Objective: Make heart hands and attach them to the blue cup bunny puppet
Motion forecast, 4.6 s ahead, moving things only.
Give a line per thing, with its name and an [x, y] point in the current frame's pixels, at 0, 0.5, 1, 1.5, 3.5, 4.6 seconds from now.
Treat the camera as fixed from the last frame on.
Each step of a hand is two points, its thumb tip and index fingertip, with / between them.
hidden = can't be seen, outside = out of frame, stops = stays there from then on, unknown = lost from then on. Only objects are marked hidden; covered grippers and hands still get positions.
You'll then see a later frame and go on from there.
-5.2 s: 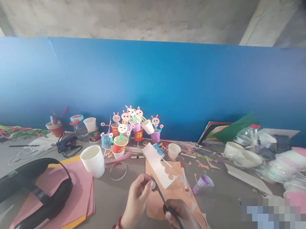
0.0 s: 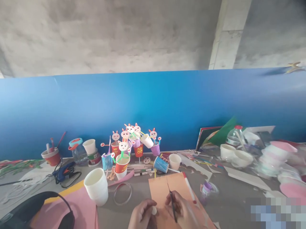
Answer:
black-handled scissors: [172, 200] [186, 190] [182, 190] [179, 190] [148, 191] [148, 191]
small white paper circle: [154, 211] [154, 207] hidden hidden [161, 196] [161, 196]
left hand: [154, 205]/[156, 206] [154, 204]/[153, 209] [157, 196]/[162, 199] [158, 191]/[162, 196] [147, 193]/[147, 197] [150, 195]/[153, 191]
right hand: [165, 200]/[168, 204] [175, 194]/[176, 194] unknown

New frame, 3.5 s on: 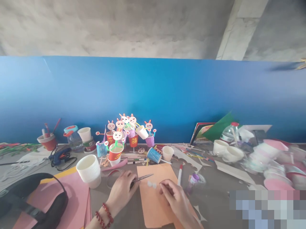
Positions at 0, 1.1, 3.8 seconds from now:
black-handled scissors: [139, 179] [140, 179] [133, 182]
left hand: [137, 180]/[137, 184] [141, 182]/[145, 178] [145, 207]/[153, 204]

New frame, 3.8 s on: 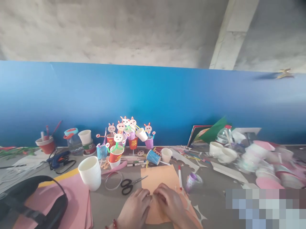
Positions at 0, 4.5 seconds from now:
red marker cap: [181, 189] [178, 184]
right hand: [161, 197]/[155, 199] [165, 168]/[167, 165]

